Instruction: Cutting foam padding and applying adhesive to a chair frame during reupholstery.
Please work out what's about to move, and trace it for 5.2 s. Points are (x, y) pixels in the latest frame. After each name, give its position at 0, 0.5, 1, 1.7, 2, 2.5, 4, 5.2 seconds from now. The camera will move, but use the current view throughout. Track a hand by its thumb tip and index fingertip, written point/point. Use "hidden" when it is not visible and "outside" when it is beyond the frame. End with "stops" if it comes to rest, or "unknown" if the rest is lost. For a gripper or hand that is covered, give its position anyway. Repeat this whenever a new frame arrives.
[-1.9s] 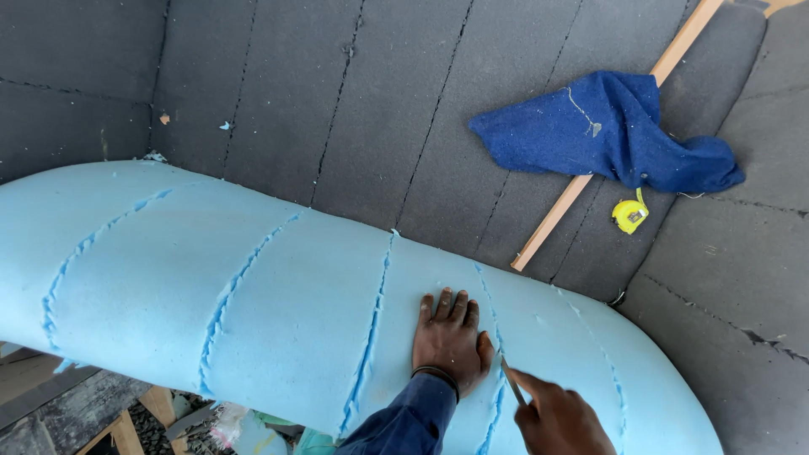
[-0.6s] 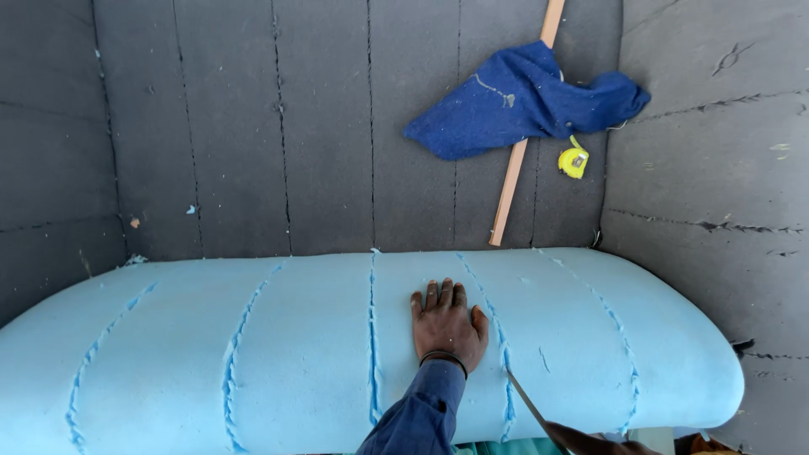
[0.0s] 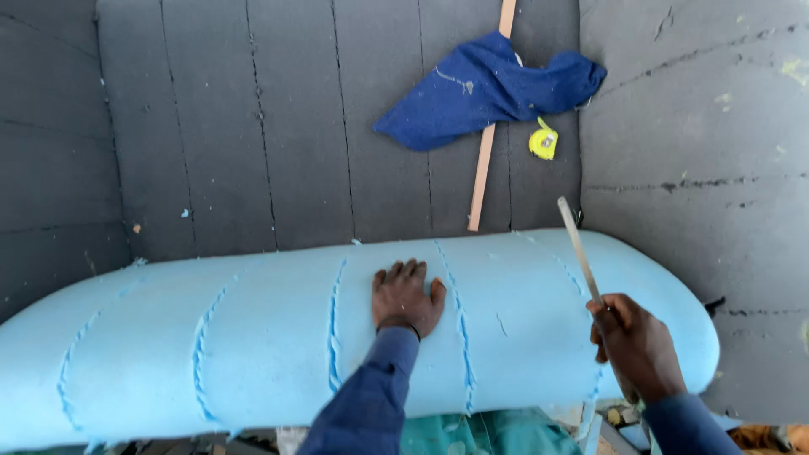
hacksaw blade knife: (588, 274) (616, 294) (613, 282) (612, 310) (605, 323) (599, 326) (608, 352) (606, 367)
left hand: (439, 277)/(422, 261) (557, 315)/(523, 281) (576, 308)/(533, 270) (580, 312)/(539, 275) (594, 326)/(571, 288) (594, 331)/(578, 298) stops
right hand: (593, 302)/(585, 316) (613, 317)/(600, 342) (631, 302)/(609, 338) (633, 360)/(625, 313) (616, 394)/(618, 340) (619, 393)/(607, 337) (637, 409)/(610, 351) (636, 432)/(616, 375)

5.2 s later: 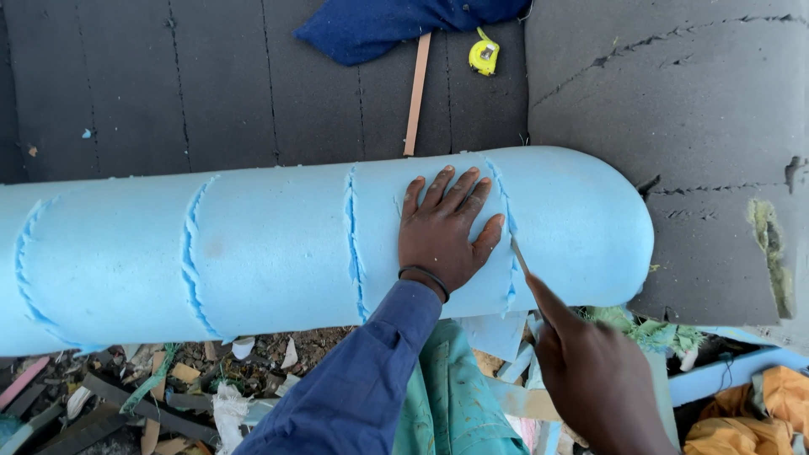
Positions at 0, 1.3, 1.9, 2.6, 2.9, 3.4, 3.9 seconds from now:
hacksaw blade knife: (522, 264) (513, 244) (507, 234) (525, 276) (514, 266) (513, 275) (514, 292)
left hand: (500, 221)/(487, 184) (498, 218)/(480, 190) (497, 219)/(477, 193) (498, 218)/(483, 183) (496, 218)/(476, 183) (508, 267)/(470, 211) (506, 263)/(469, 211)
right hand: (552, 335)/(534, 275) (536, 300)/(518, 243) (521, 293)/(511, 237) (554, 349)/(534, 283) (528, 328)/(519, 268) (522, 339)/(518, 289) (518, 362)/(524, 313)

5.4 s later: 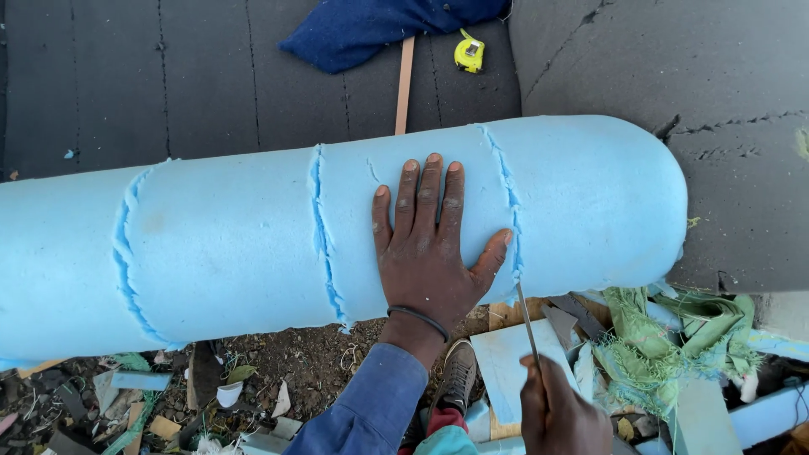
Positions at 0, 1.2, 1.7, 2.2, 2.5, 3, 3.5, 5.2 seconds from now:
hacksaw blade knife: (528, 329) (518, 254) (511, 336) (560, 314) (525, 230) (507, 202) hidden (517, 126)
left hand: (508, 230)/(458, 165) (504, 230)/(453, 168) (504, 231)/(454, 166) (521, 219)/(508, 158) (504, 202)/(485, 171) (494, 196)/(473, 175) (503, 191)/(476, 142) (435, 152)/(421, 157)
right hand: (533, 376)/(526, 362) (508, 320)/(508, 312) (507, 363)/(503, 355) (554, 394)/(560, 349) (554, 325)/(551, 250) (531, 281)/(513, 216) unknown

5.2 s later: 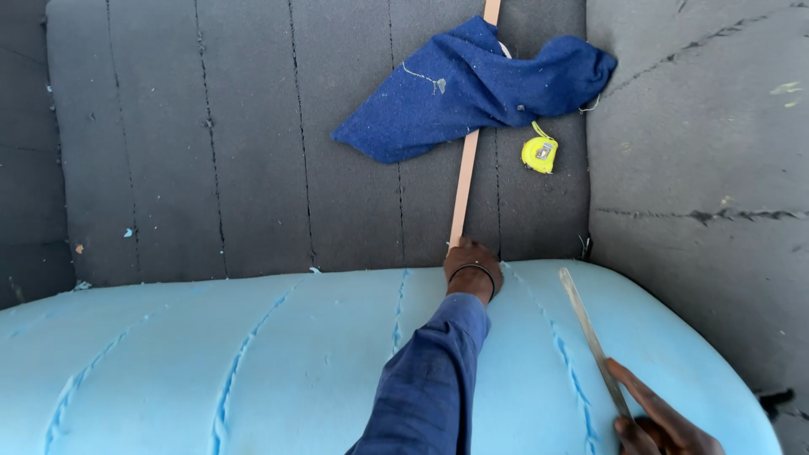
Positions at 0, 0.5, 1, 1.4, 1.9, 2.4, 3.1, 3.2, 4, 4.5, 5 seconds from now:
hacksaw blade knife: (597, 348) (570, 312) (548, 283) (533, 263) (518, 264) (507, 269) (507, 273) (508, 273) (505, 270) (504, 271) (521, 269)
long wooden strip: (470, 143) (465, 148) (448, 151) stops
left hand: (489, 261)/(473, 256) (445, 238)/(439, 241) (472, 252)/(450, 253) (498, 271)/(494, 269) (496, 269)/(494, 268) (497, 281)/(498, 270) (495, 278)/(497, 278) (490, 281)/(496, 276) (492, 273)/(502, 270) (492, 275)/(502, 272) (494, 273)/(497, 274)

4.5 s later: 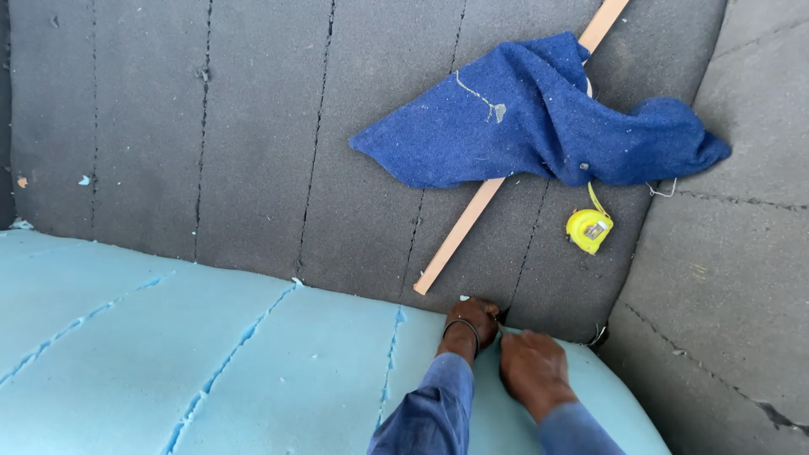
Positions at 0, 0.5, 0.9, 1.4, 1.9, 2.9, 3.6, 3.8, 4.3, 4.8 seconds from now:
hacksaw blade knife: (504, 331) (521, 331) (505, 322) (520, 328) (524, 331) (523, 339) (530, 347) (544, 351) (542, 347) (539, 358)
left hand: (488, 324)/(498, 321) (490, 322)/(492, 321) (491, 328)/(486, 323) (498, 328)/(489, 319) (512, 360)/(496, 343) (542, 453)/(505, 394) stops
right hand: (513, 353)/(509, 356) (515, 328)/(510, 326) (509, 328)/(514, 325) (516, 331)/(524, 337) (517, 329)/(516, 333) (517, 334)/(507, 339) (528, 343)/(519, 346) (541, 351)/(529, 346) (541, 351)/(530, 344) (538, 358)/(527, 355)

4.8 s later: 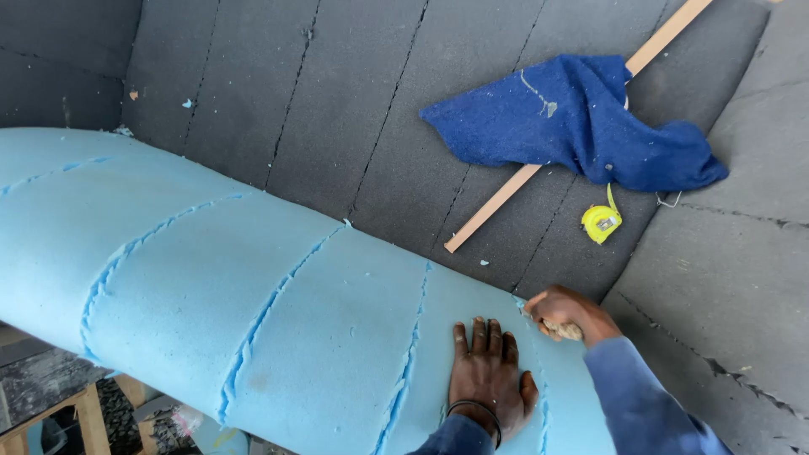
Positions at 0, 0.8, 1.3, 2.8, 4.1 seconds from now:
hacksaw blade knife: (537, 318) (556, 347) (556, 357) (566, 430) hidden
right hand: (537, 317)/(527, 316) (561, 350)/(545, 337) (555, 354)/(537, 347) outside/(564, 425) unknown

